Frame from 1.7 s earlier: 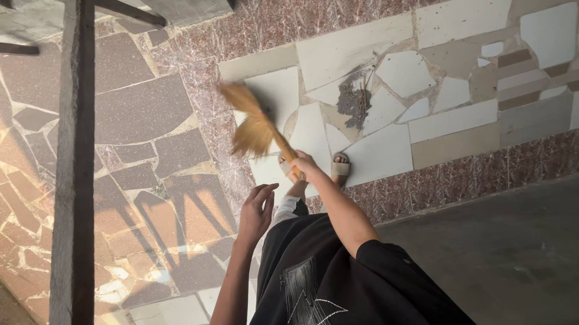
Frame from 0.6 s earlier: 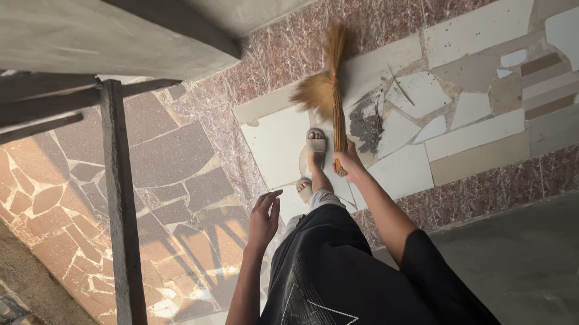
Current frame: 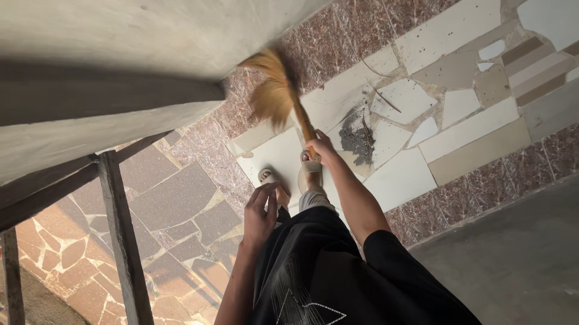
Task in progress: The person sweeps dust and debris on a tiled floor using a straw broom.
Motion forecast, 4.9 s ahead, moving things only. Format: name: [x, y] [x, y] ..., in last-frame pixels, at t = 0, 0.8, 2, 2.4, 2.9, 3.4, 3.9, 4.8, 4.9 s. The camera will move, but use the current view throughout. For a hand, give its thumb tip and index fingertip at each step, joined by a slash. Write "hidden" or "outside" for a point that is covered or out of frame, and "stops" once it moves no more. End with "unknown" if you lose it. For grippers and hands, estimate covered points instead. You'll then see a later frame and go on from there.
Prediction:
straw broom: [291, 97] [363, 90] [462, 78] [389, 113] [469, 112] [463, 184] [367, 231] [433, 218] [401, 226]
left hand: [272, 191]/[276, 181] [294, 128]/[302, 120] [322, 148]/[328, 144] [383, 157]/[393, 153] [416, 146]/[423, 143] [471, 170]/[474, 172] [466, 152]/[466, 156] [461, 173]/[459, 179] [456, 171]/[454, 175]
right hand: [306, 146]/[313, 132] [343, 147]/[354, 137] [391, 132]/[417, 122] [354, 206]/[366, 191] [391, 159]/[415, 156] [363, 214]/[367, 220] [337, 185]/[331, 195] [365, 181]/[359, 198] [347, 181]/[341, 196]

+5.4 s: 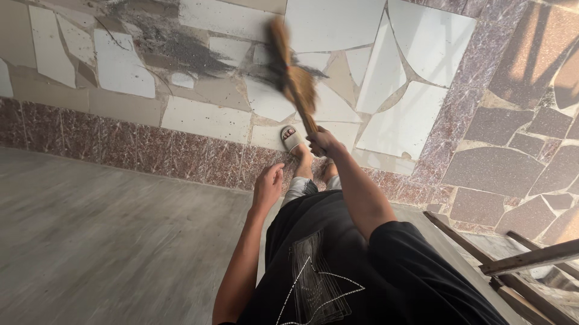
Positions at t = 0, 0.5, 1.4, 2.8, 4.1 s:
straw broom: [294, 83] [344, 71] [285, 60] [310, 4] outside
pile of grey dust and debris: [199, 54] [204, 55] [219, 42] [194, 50] [194, 50]
left hand: [282, 171]/[282, 164] [276, 137]/[277, 129] [290, 158]/[290, 148] [264, 60]/[268, 51] outside
right hand: [307, 136]/[309, 130] [383, 181]/[393, 160] [330, 111]/[327, 102] [359, 119]/[366, 99] [485, 26]/[482, 20]

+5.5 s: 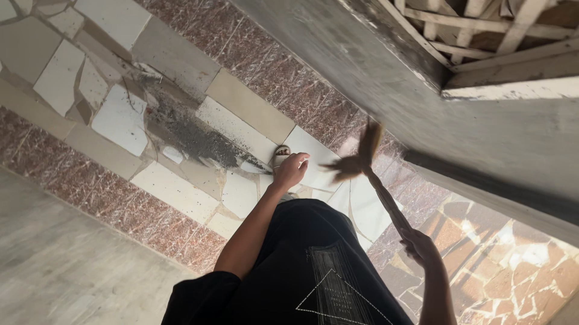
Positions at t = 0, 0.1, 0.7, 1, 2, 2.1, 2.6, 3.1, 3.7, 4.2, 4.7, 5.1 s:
straw broom: [370, 175] [367, 172] [242, 84] [319, 145] [192, 158] [210, 186] [232, 170] [225, 202] [196, 172] [258, 245] [213, 231] [269, 296]
pile of grey dust and debris: [194, 135] [194, 135] [194, 135] [194, 135] [194, 135] [194, 135] [164, 176] [154, 186] [153, 190] [168, 232] [177, 239] [180, 271]
left hand: [307, 162]/[308, 156] [299, 165]/[300, 159] [272, 168]/[273, 162] [281, 163]/[281, 156] [230, 179]/[226, 173] [233, 179]/[227, 174] [295, 208]/[290, 207] [273, 195]/[268, 195] [291, 213]/[287, 213] [268, 241]/[261, 239] [300, 272]/[293, 270] [270, 288]/[263, 287]
right hand: [401, 227]/[398, 229] [380, 201]/[384, 210] [312, 148]/[312, 141] [368, 201]/[367, 196] [290, 149]/[277, 131] [290, 152]/[272, 139] [263, 141]/[254, 135] [288, 146]/[268, 140] [250, 147]/[235, 143] [284, 195]/[271, 190] [267, 206]/[247, 199] [277, 248]/[267, 241]

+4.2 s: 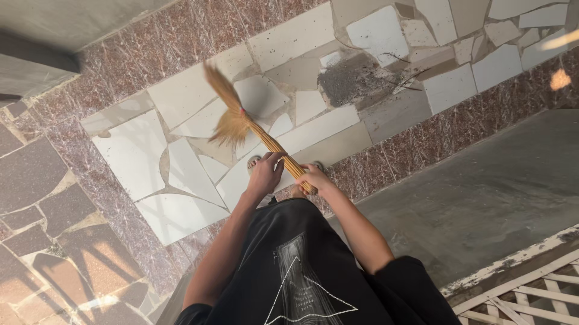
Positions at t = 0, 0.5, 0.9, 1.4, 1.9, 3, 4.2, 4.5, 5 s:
straw broom: [251, 124] [296, 94] [189, 109] [316, 26] [190, 36] outside outside outside [402, 53]
pile of grey dust and debris: [351, 79] [334, 78] [315, 70] [337, 15] [356, 82] stops
left hand: [283, 161]/[286, 153] [222, 169]/[225, 161] [229, 137]/[232, 128] [227, 96]/[227, 88] [241, 34]/[243, 27] outside outside outside outside
right hand: [297, 181]/[299, 165] [296, 161]/[307, 143] [253, 153]/[255, 139] [305, 80]/[313, 70] [259, 84]/[257, 75] [215, 36]/[216, 30] outside [381, 13]/[399, 19] [321, 35]/[321, 57]

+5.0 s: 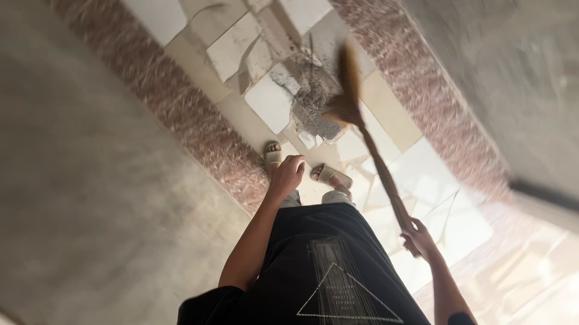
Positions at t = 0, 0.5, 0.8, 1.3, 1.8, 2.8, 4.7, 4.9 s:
straw broom: [363, 128] [345, 140] [298, 82] [397, 160] [328, 78] [301, 54] [490, 105] [445, 23]
pile of grey dust and debris: [313, 104] [325, 94] [325, 75] [308, 61] [316, 49] [290, 1] [259, 45] [259, 45]
left hand: [303, 165]/[303, 157] [270, 171]/[271, 167] [270, 158]/[273, 152] [289, 160]/[291, 153] [291, 157]/[292, 150] [274, 80]/[278, 76] [404, 34]/[407, 33] [383, 12]/[388, 8]
right hand: [399, 226]/[403, 213] [324, 170]/[322, 174] [307, 162]/[310, 157] [371, 221]/[378, 217] [330, 157]/[331, 151] [304, 115]/[304, 114] [448, 122]/[449, 128] [407, 59]/[408, 62]

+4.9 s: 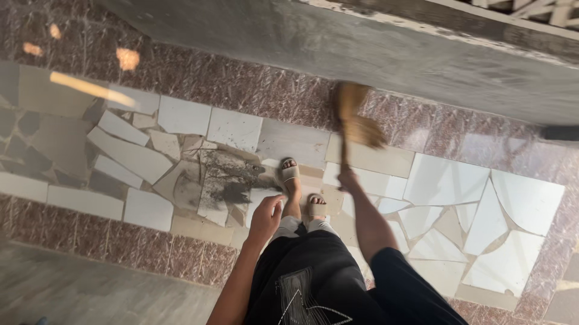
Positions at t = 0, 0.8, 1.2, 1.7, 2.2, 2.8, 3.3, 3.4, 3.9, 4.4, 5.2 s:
straw broom: [347, 124] [399, 161] [254, 135] [181, 166] [270, 226] [198, 202] [268, 207] [242, 196] [228, 231] [351, 270] [356, 304]
pile of grey dust and debris: [231, 181] [231, 181] [231, 181] [231, 181] [231, 181] [193, 186] [196, 198] stops
left hand: [280, 205]/[283, 196] [295, 181]/[297, 174] [234, 202]/[234, 194] [198, 182]/[195, 175] [266, 224]/[264, 222] [302, 203]/[297, 204] [297, 197]/[292, 199] [295, 191]/[292, 193] [268, 193]/[266, 196] [325, 264]/[319, 272] [330, 317]/[324, 320]
right hand: [336, 173]/[340, 170] [398, 217]/[406, 212] [282, 170]/[283, 163] [262, 160]/[256, 141] [286, 180]/[280, 178] [237, 152]/[221, 157] [264, 154]/[259, 161] [245, 158]/[246, 159] [217, 143]/[207, 161] [330, 233]/[327, 235] [323, 254]/[317, 260]

